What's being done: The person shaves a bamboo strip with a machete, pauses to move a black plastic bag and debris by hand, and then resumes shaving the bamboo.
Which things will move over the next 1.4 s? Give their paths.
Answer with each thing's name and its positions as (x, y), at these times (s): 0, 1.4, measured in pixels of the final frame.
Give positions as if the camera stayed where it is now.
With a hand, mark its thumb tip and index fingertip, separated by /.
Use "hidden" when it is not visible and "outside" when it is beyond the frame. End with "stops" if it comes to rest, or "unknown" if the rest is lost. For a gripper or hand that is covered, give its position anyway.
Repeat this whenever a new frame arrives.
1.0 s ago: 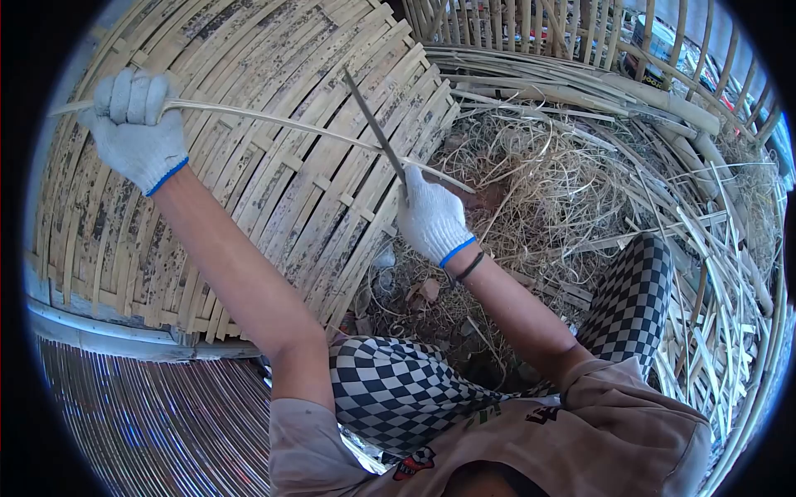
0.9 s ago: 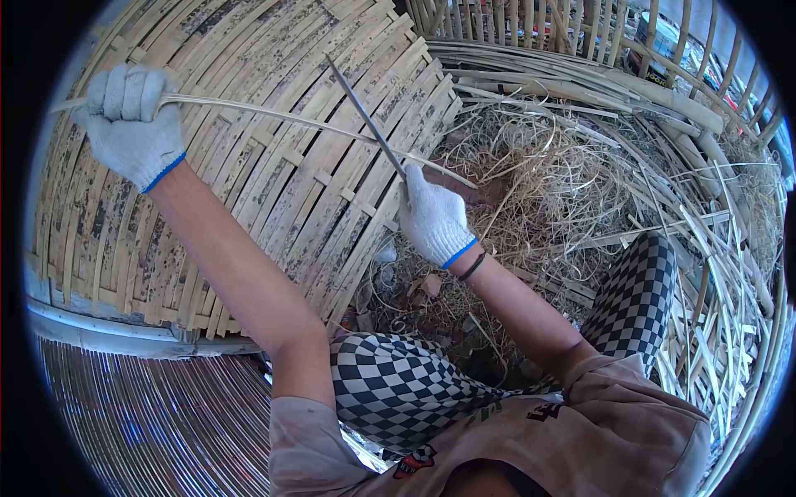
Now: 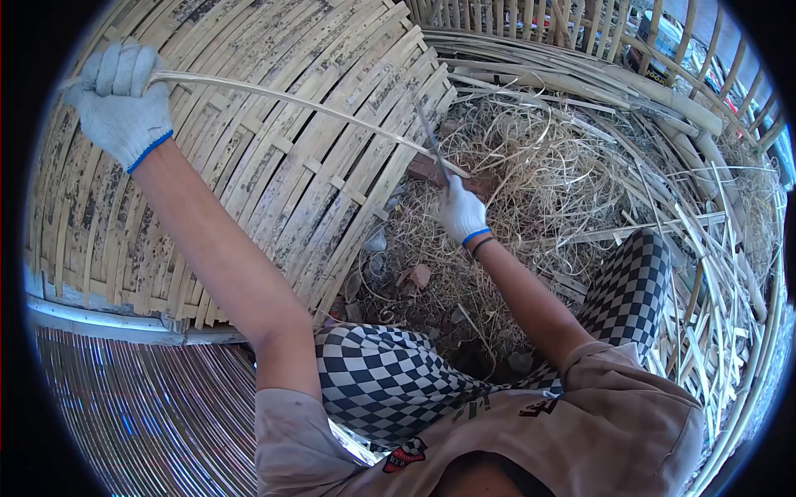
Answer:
long thin bamboo strip: (289, 97) (316, 92)
machete: (432, 142) (452, 164)
right hand: (445, 192)/(451, 184) (456, 207)/(460, 205)

